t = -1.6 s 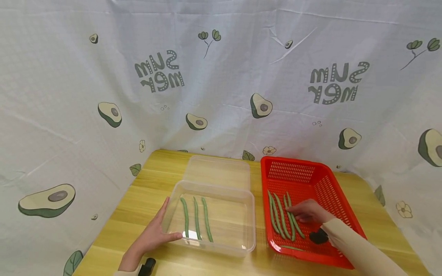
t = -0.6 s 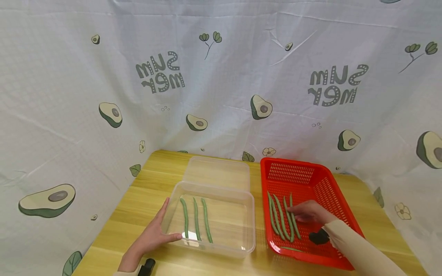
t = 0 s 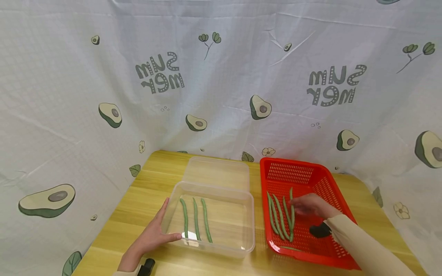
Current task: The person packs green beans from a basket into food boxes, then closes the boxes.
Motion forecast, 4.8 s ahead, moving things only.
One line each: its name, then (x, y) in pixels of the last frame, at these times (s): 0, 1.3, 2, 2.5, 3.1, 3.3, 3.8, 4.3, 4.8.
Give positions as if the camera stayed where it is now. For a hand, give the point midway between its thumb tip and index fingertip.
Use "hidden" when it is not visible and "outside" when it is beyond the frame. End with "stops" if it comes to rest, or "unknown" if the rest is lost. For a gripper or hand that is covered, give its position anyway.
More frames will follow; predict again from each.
green bean: (292, 210) (260, 192) (231, 193) (219, 203) (215, 214) (216, 216) (216, 219) (215, 220) (211, 221)
right hand: (301, 206) (265, 184) (236, 189) (223, 200) (220, 210) (221, 212) (222, 217) (220, 220) (221, 215)

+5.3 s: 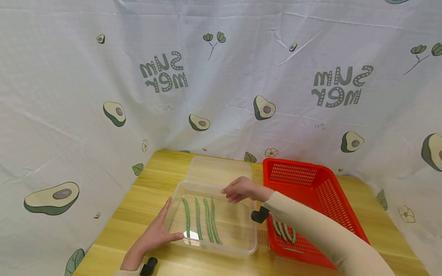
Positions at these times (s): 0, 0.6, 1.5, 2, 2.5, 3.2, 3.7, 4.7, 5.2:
green bean: (292, 222) (292, 222) (292, 222) (292, 222) (292, 222) (288, 219) (289, 218) (282, 196) (255, 196)
right hand: (231, 195) (263, 184) (301, 205) (301, 212) (295, 214) (294, 213) (296, 211) (285, 186) (258, 187)

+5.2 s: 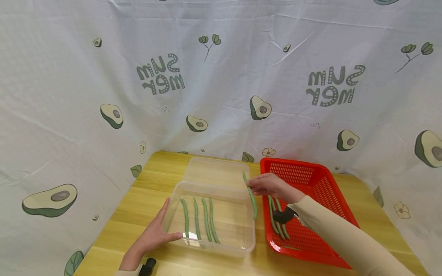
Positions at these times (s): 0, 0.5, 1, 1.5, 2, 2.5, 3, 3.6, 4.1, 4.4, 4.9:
green bean: (251, 195) (232, 204) (224, 216) (223, 220) stops
right hand: (255, 186) (235, 195) (228, 207) (228, 214) (228, 216) (228, 214) (236, 192) (286, 194) (294, 211) (290, 212) (288, 212)

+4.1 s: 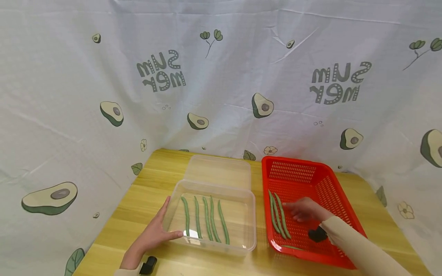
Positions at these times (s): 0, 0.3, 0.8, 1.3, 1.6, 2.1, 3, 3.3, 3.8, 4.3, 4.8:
green bean: (282, 215) (282, 215) (283, 215) (286, 214) (288, 209) (283, 199) (234, 196) (222, 204) (218, 211) (218, 217) (219, 219)
right hand: (296, 210) (292, 212) (290, 212) (294, 210) (296, 206) (290, 194) (241, 193) (229, 200) (225, 209) (226, 216) (225, 220)

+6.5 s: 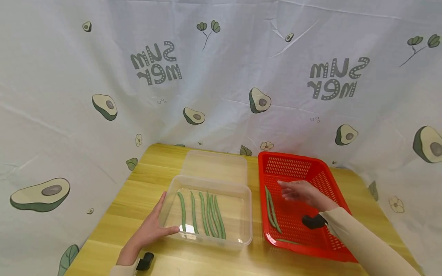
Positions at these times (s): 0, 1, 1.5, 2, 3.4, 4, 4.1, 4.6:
green bean: (273, 210) (273, 210) (272, 211) (272, 210) (275, 183) (243, 180) (236, 182) (213, 192)
right hand: (288, 187) (279, 208) (278, 208) (279, 208) (283, 179) (249, 177) (243, 178) (220, 191)

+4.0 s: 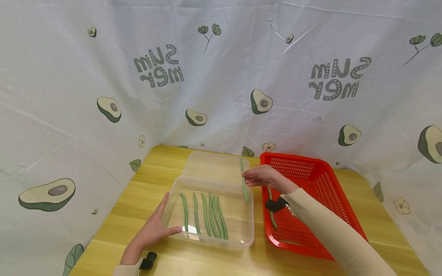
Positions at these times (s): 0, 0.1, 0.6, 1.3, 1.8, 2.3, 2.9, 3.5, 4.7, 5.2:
green bean: (244, 180) (237, 182) (215, 193) (207, 210) (209, 214) stops
green bean: (271, 210) (271, 210) (271, 210) (271, 210) (271, 210) (271, 210) (271, 210) (271, 210) (269, 202) (274, 198)
right hand: (251, 177) (244, 179) (221, 191) (215, 211) (218, 215) (224, 204) (267, 177) (279, 198) (280, 203) (286, 197)

